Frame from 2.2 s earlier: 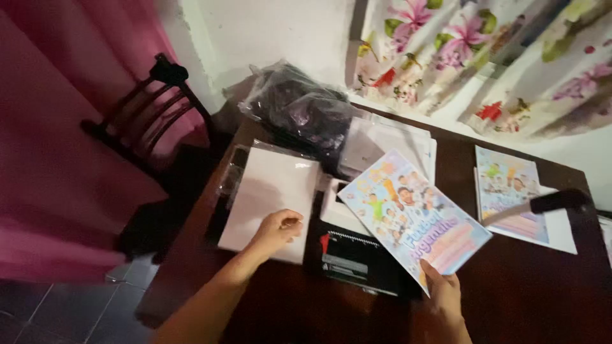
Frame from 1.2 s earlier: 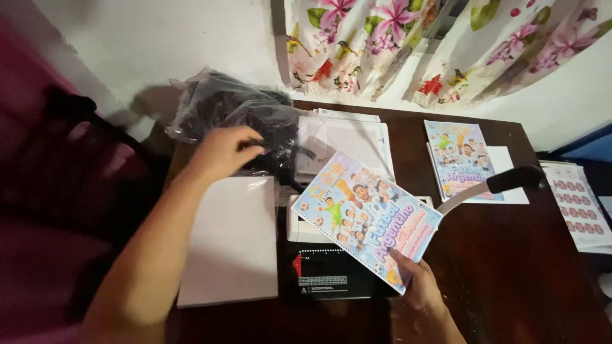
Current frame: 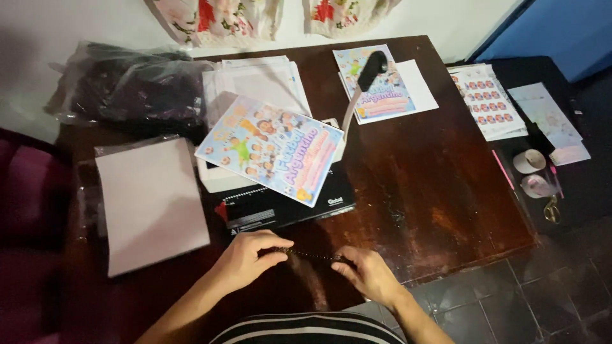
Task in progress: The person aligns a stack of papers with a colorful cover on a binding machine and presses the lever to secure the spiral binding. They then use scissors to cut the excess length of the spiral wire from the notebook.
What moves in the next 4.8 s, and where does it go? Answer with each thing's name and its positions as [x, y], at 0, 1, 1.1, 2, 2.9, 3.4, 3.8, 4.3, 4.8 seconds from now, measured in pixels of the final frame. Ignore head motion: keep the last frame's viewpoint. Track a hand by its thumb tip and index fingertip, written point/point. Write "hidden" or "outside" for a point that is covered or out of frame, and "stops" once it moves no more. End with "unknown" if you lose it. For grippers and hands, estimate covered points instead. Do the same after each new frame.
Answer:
colorful Futbol Argentino booklet with punched edge: [271, 148] [271, 148] [274, 149] [313, 192] [272, 148] [267, 152] stops
black spiral binding coil: [314, 255] [361, 223] [355, 208] hidden [348, 216] [354, 234] [361, 245] [359, 236] [358, 243]
left hand: [286, 261]/[291, 245] [273, 173]/[272, 170] [228, 131]/[215, 116] [261, 195]/[257, 187] [218, 163]/[202, 143] [310, 200]/[309, 196] [309, 201]/[308, 197] [309, 199]/[309, 197] [313, 199]/[314, 199]
right hand: [333, 267]/[340, 258] [338, 208]/[340, 210] [340, 181]/[335, 190] [358, 198]/[361, 193] [316, 184]/[320, 184] [315, 189]/[316, 187] [325, 195]/[324, 197] [339, 197]/[335, 195] [336, 209]/[335, 204]

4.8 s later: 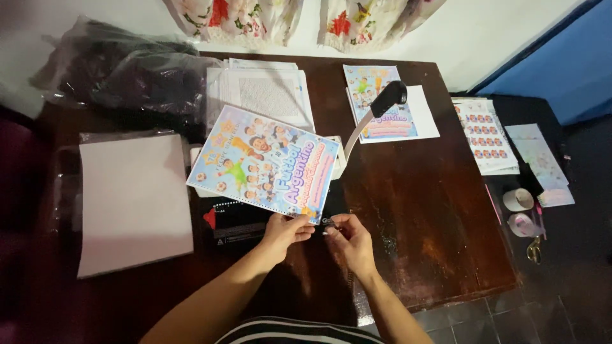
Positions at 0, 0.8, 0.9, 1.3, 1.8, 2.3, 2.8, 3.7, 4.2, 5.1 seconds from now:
black spiral binding coil: [348, 268] [341, 274] [340, 275] [341, 278] [344, 270] stops
right hand: [330, 229]/[330, 224] [320, 230]/[324, 223] [319, 232]/[324, 226] [320, 230]/[323, 226] [325, 225]/[325, 220] [320, 227]/[320, 218] [319, 227]/[316, 219] [323, 227]/[322, 218] [321, 224]/[323, 219] [318, 229]/[319, 229]

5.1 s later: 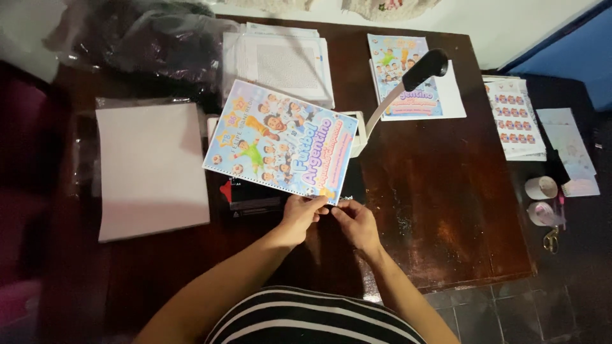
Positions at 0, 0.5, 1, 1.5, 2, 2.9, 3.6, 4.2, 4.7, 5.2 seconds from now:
black spiral binding coil: [361, 253] [368, 251] [363, 252] [362, 248] [360, 244] [361, 237] [357, 234] [352, 236] [363, 238] [374, 241]
left hand: [325, 197]/[323, 195] [323, 198]/[322, 196] [320, 199]/[319, 196] [320, 201]/[319, 199] [319, 203]/[318, 200] [327, 210]/[326, 211] [324, 204]/[322, 211] [317, 206]/[315, 211] unknown
right hand: [335, 209]/[335, 209] [338, 209]/[336, 213] [333, 207]/[329, 220] [325, 210]/[324, 212] [327, 207]/[322, 213] [329, 196]/[323, 194] [327, 198]/[322, 197] [327, 200]/[323, 196] [318, 197]/[316, 194] [326, 200]/[323, 197]

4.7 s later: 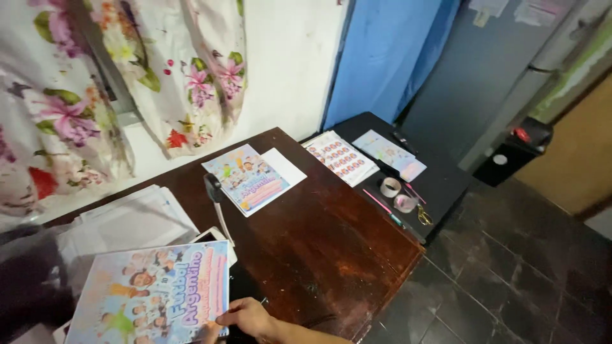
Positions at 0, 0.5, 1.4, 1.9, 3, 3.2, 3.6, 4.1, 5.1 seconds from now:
colorful Futbol Argentino booklet with punched edge: [153, 301] [157, 297] [163, 298] [161, 298] [168, 296] [167, 297] [166, 295] [165, 295] [172, 297]
black spiral binding coil: [281, 328] [290, 322] [265, 325] [271, 324] [254, 326] [252, 326] [246, 327] [243, 328] [233, 334]
right hand: [219, 321]/[217, 319] [226, 319]/[224, 318] [226, 319]/[222, 322] [228, 318]/[225, 320] [230, 314]/[224, 317] [232, 315]/[227, 318] [228, 315]/[225, 316] [230, 315]/[226, 316] [222, 304]/[219, 292]

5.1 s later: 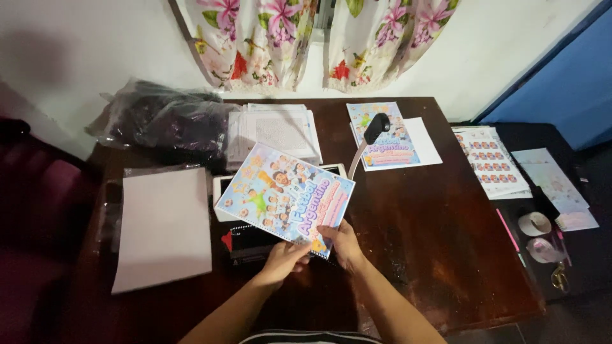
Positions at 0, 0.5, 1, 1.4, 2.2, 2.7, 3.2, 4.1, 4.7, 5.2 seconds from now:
black spiral binding coil: [316, 253] [310, 251] [307, 251] [302, 250] [312, 245] [304, 242] [300, 241] [292, 240] [291, 239] [287, 241]
left hand: [308, 243]/[308, 248] [304, 247]/[305, 248] [306, 244]/[305, 248] [306, 244]/[305, 250] [265, 229]/[267, 226] [260, 219]/[263, 213] [281, 219]/[281, 212] [310, 243]/[310, 250] [311, 246]/[312, 248] [314, 251]/[315, 250]
right hand: [320, 226]/[320, 215] [320, 228]/[321, 217] [320, 229]/[320, 218] [319, 228]/[319, 216] [330, 226]/[327, 216] [330, 215]/[328, 208] [325, 217]/[327, 207] stops

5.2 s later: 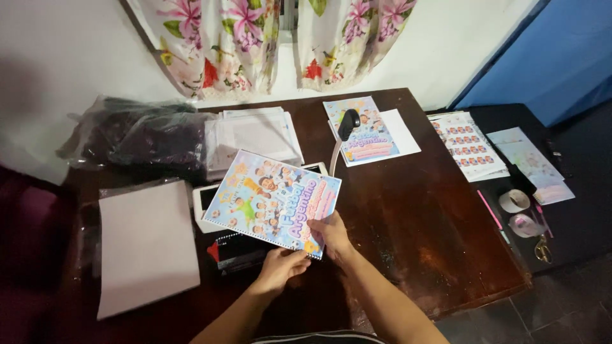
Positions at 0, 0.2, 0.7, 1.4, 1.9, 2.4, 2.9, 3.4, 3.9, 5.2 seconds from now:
colorful Futbol Argentino booklet with punched edge: [273, 202] [272, 201] [272, 202] [271, 203] [271, 204] [273, 204] [273, 199] [257, 195] [261, 195] [265, 188]
black spiral binding coil: [274, 245] [272, 244] [271, 244] [266, 244] [264, 243] [264, 244] [264, 237] [252, 234] [256, 235] [260, 154]
left hand: [303, 252]/[304, 250] [301, 247]/[300, 255] [294, 247]/[295, 251] [292, 245]/[291, 254] [293, 246]/[292, 257] [294, 246]/[294, 252] [294, 240]/[297, 240] [284, 234]/[287, 234] [287, 230]/[288, 234] [206, 183]/[198, 166]
right hand: [309, 221]/[311, 209] [308, 220]/[312, 209] [310, 220]/[315, 208] [308, 223]/[310, 210] [308, 223]/[309, 212] [309, 223]/[311, 215] [318, 249]/[318, 252] [308, 238]/[307, 240] [314, 227]/[316, 245] [318, 205]/[317, 192]

